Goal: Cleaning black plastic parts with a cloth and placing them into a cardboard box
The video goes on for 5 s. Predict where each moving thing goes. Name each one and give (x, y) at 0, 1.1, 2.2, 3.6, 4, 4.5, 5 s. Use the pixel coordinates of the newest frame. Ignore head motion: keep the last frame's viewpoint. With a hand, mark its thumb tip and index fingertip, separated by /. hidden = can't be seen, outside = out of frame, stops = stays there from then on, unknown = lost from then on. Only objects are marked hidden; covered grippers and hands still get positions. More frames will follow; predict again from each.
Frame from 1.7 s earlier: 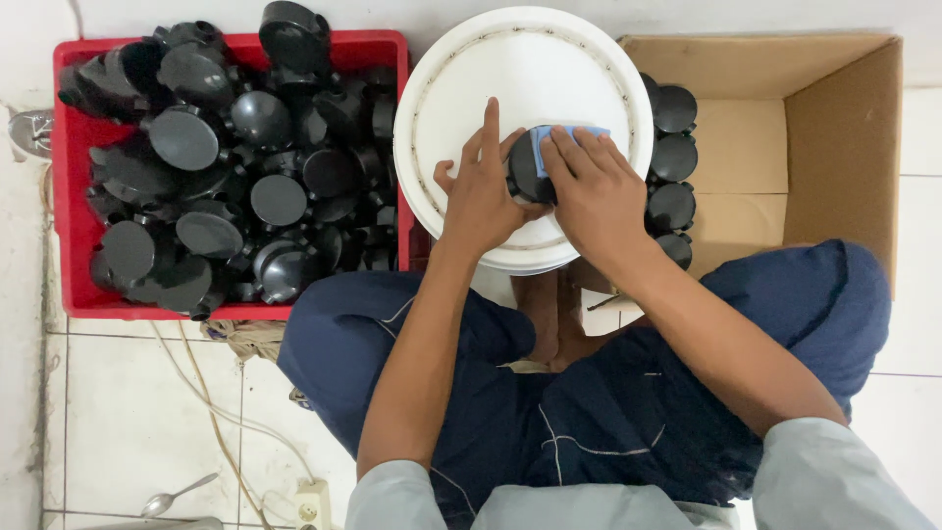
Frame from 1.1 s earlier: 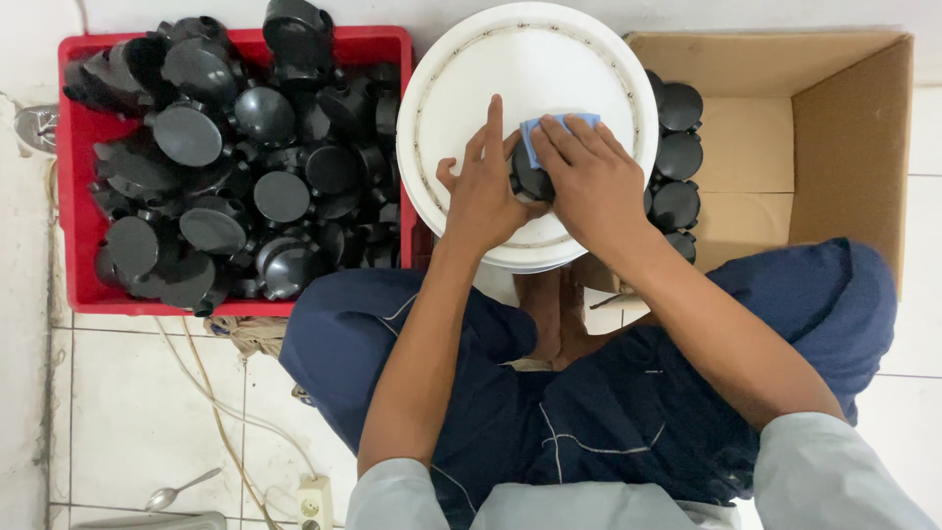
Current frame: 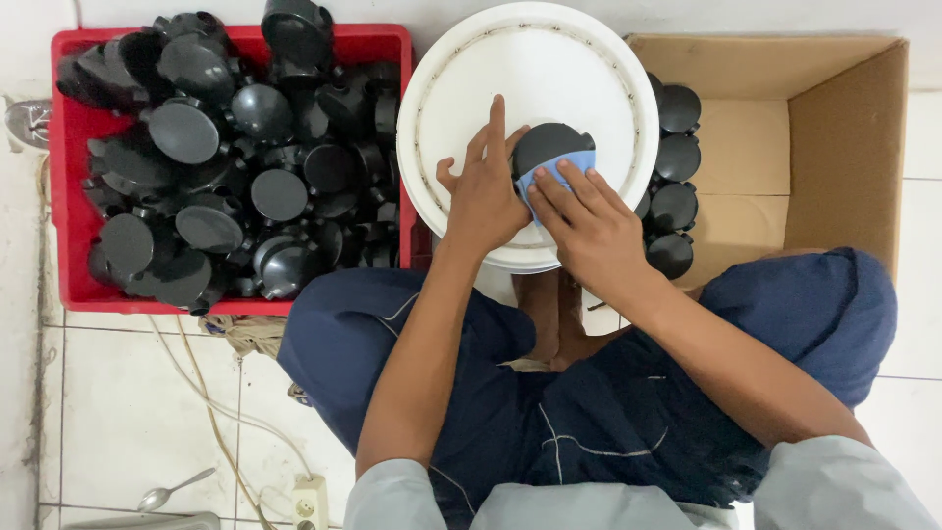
folded blue cloth: (556, 180) (559, 179) (567, 140) (573, 140) (560, 173) (551, 141) (588, 169)
left hand: (519, 199)/(498, 103) (531, 194)/(495, 102) (556, 211)/(500, 101) (558, 210)/(501, 101) (531, 190)/(499, 102) (552, 203)/(502, 100) (551, 211)/(520, 108)
right hand: (567, 201)/(532, 191) (583, 208)/(541, 192) (577, 156)/(547, 136) (591, 171)/(553, 134) (575, 200)/(538, 187) (556, 162)/(528, 146) (616, 191)/(584, 164)

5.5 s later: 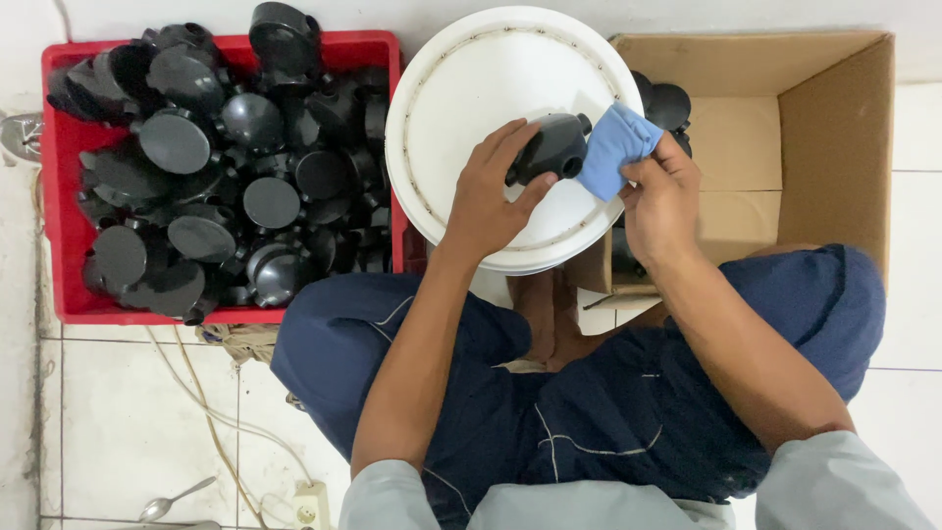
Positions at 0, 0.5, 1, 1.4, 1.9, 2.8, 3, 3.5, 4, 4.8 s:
folded blue cloth: (617, 150) (617, 147) (575, 145) (576, 141) (584, 132) (585, 152) (571, 164) (580, 162) (594, 151) (589, 150)
left hand: (555, 177)/(540, 124) (555, 185)/(542, 130) (557, 188)/(544, 134) (556, 186)/(543, 134) (553, 182)/(540, 134) (540, 164)/(519, 130) (538, 161)/(512, 131) (546, 171)/(514, 142) (552, 178)/(519, 138) (555, 178)/(527, 135)
right hand: (625, 173)/(626, 139) (631, 158)/(611, 127) (598, 156)/(567, 134) (598, 157)/(571, 129) (604, 140)/(574, 113) (591, 162)/(575, 134) (579, 172)/(565, 150) (588, 171)/(577, 155) (600, 161)/(587, 154) (605, 162)/(585, 144)

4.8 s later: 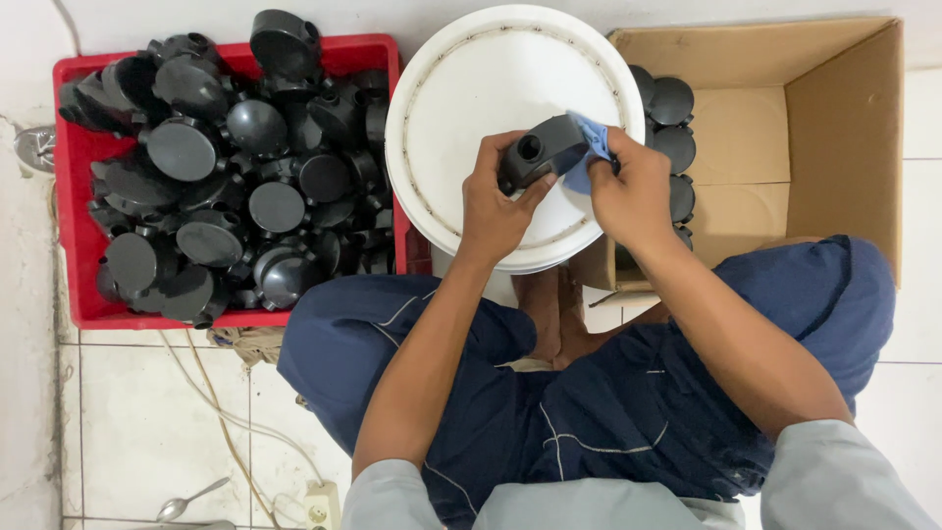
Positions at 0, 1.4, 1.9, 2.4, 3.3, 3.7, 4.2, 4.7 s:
round black plastic part: (543, 153) (519, 146) (541, 159) (539, 169) (539, 161) stops
folded blue cloth: (589, 149) (573, 167) (606, 147) (594, 181) (607, 195) (640, 143) (590, 169) (596, 149)
left hand: (555, 179)/(526, 136) (541, 159)/(496, 136) (553, 182)/(527, 128) (547, 177)/(549, 143) (539, 161)/(559, 145) (557, 162)/(531, 133) (559, 172)/(533, 138) (561, 177)/(535, 140)
right hand: (605, 160)/(585, 144) (587, 173)/(565, 157) (590, 153)/(588, 128) (583, 180)/(573, 169) (598, 182)/(595, 171) (637, 142)/(636, 118) (596, 173)/(562, 150) (607, 161)/(575, 131)

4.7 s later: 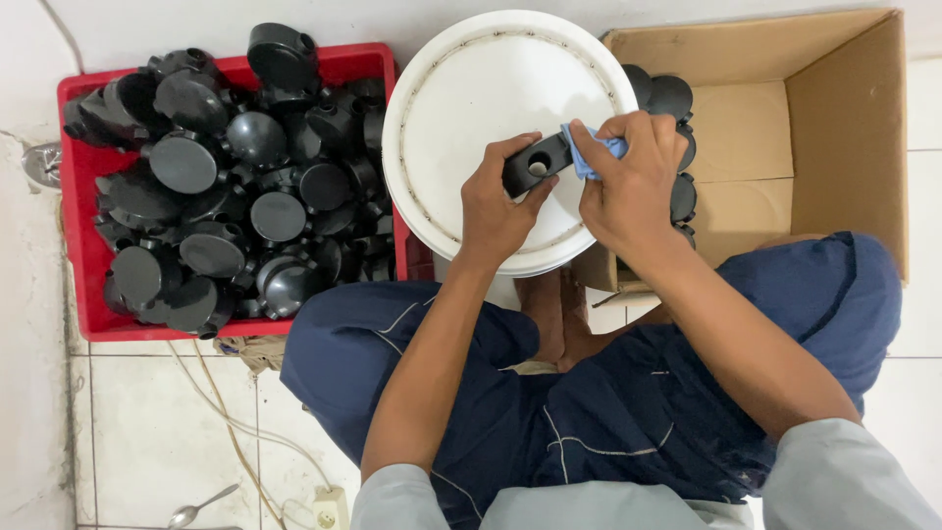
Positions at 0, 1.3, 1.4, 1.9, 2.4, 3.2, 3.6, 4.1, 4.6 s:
round black plastic part: (540, 160) (536, 174) (537, 171) (542, 164) (545, 161) (553, 176) (542, 173) (534, 171) (533, 174)
folded blue cloth: (592, 150) (602, 175) (596, 182) (612, 178) (615, 167) (631, 154) (602, 162) (556, 173) (533, 151)
left hand: (557, 179)/(529, 143) (547, 197)/(536, 151) (548, 191)/(537, 151) (541, 177)/(535, 144) (546, 179)/(540, 133) (557, 200)/(547, 149) (550, 175)/(514, 141) (549, 228)/(521, 133) (544, 228)/(505, 119)
right hand: (603, 161)/(570, 133) (622, 184)/(578, 171) (598, 191)/(568, 178) (604, 166)/(596, 155) (618, 160)/(589, 147) (636, 152)/(600, 151) (602, 157)/(593, 133) (564, 183)/(540, 176) (534, 173)/(513, 162)

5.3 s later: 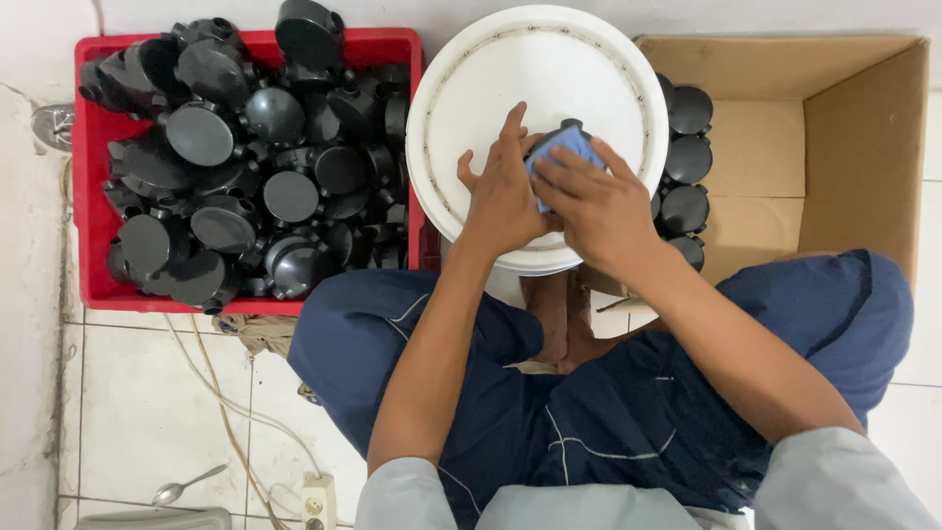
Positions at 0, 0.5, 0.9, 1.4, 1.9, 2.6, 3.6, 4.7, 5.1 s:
folded blue cloth: (564, 162) (595, 154) (574, 159) (610, 158) (610, 170) (617, 174) (582, 153) (584, 138) (604, 145)
left hand: (562, 221)/(520, 112) (580, 227)/(527, 111) (582, 227)/(533, 117) (579, 233)/(535, 117) (575, 224)/(532, 113) (580, 196)/(533, 128) (578, 216)/(539, 109) (577, 205)/(535, 109) (588, 191)/(548, 122)
right hand: (562, 195)/(533, 184) (605, 178)/(580, 150) (575, 186)/(549, 165) (640, 179)/(604, 146) (628, 191)/(614, 158) (638, 181)/(625, 172) (577, 179)/(556, 159) (590, 168)/(563, 141) (630, 173)/(604, 142)

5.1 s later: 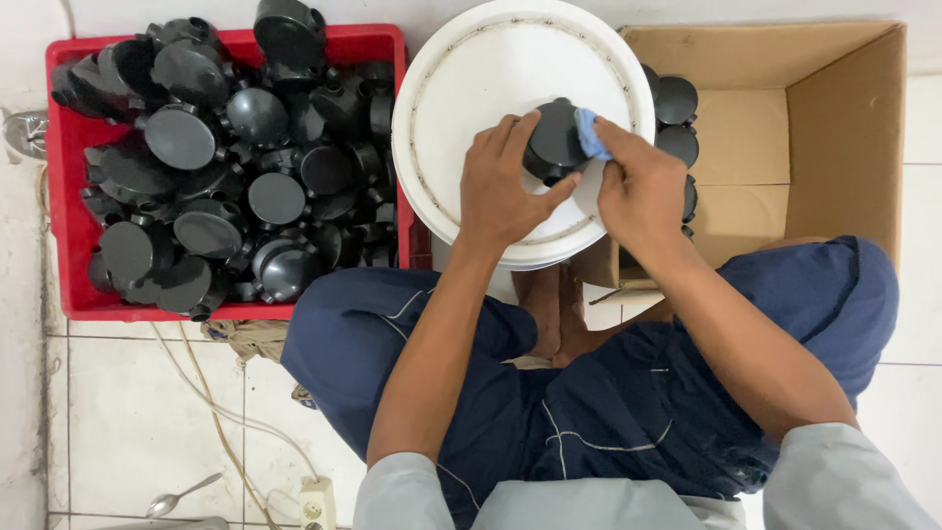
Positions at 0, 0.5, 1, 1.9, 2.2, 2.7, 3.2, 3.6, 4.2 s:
round black plastic part: (555, 141) (536, 130) (569, 163) (795, 119) (736, 166) (644, 192) (637, 186) (640, 184) (649, 172)
folded blue cloth: (592, 134) (580, 157) stops
left hand: (577, 180)/(535, 111) (502, 100)/(496, 169) (532, 121)/(564, 186) (707, 116)/(714, 143) (688, 203)/(694, 189) (657, 227)/(632, 225) (651, 226)/(622, 224) (651, 223)/(622, 223) (691, 215)/(674, 199)
right hand: (619, 161)/(592, 130) (530, 188)/(579, 88) (592, 119)/(563, 117) (833, 140)/(843, 69) (761, 175)/(756, 140) (658, 197)/(662, 178) (649, 189)/(657, 176) (651, 193)/(660, 174) (759, 172)/(759, 158)

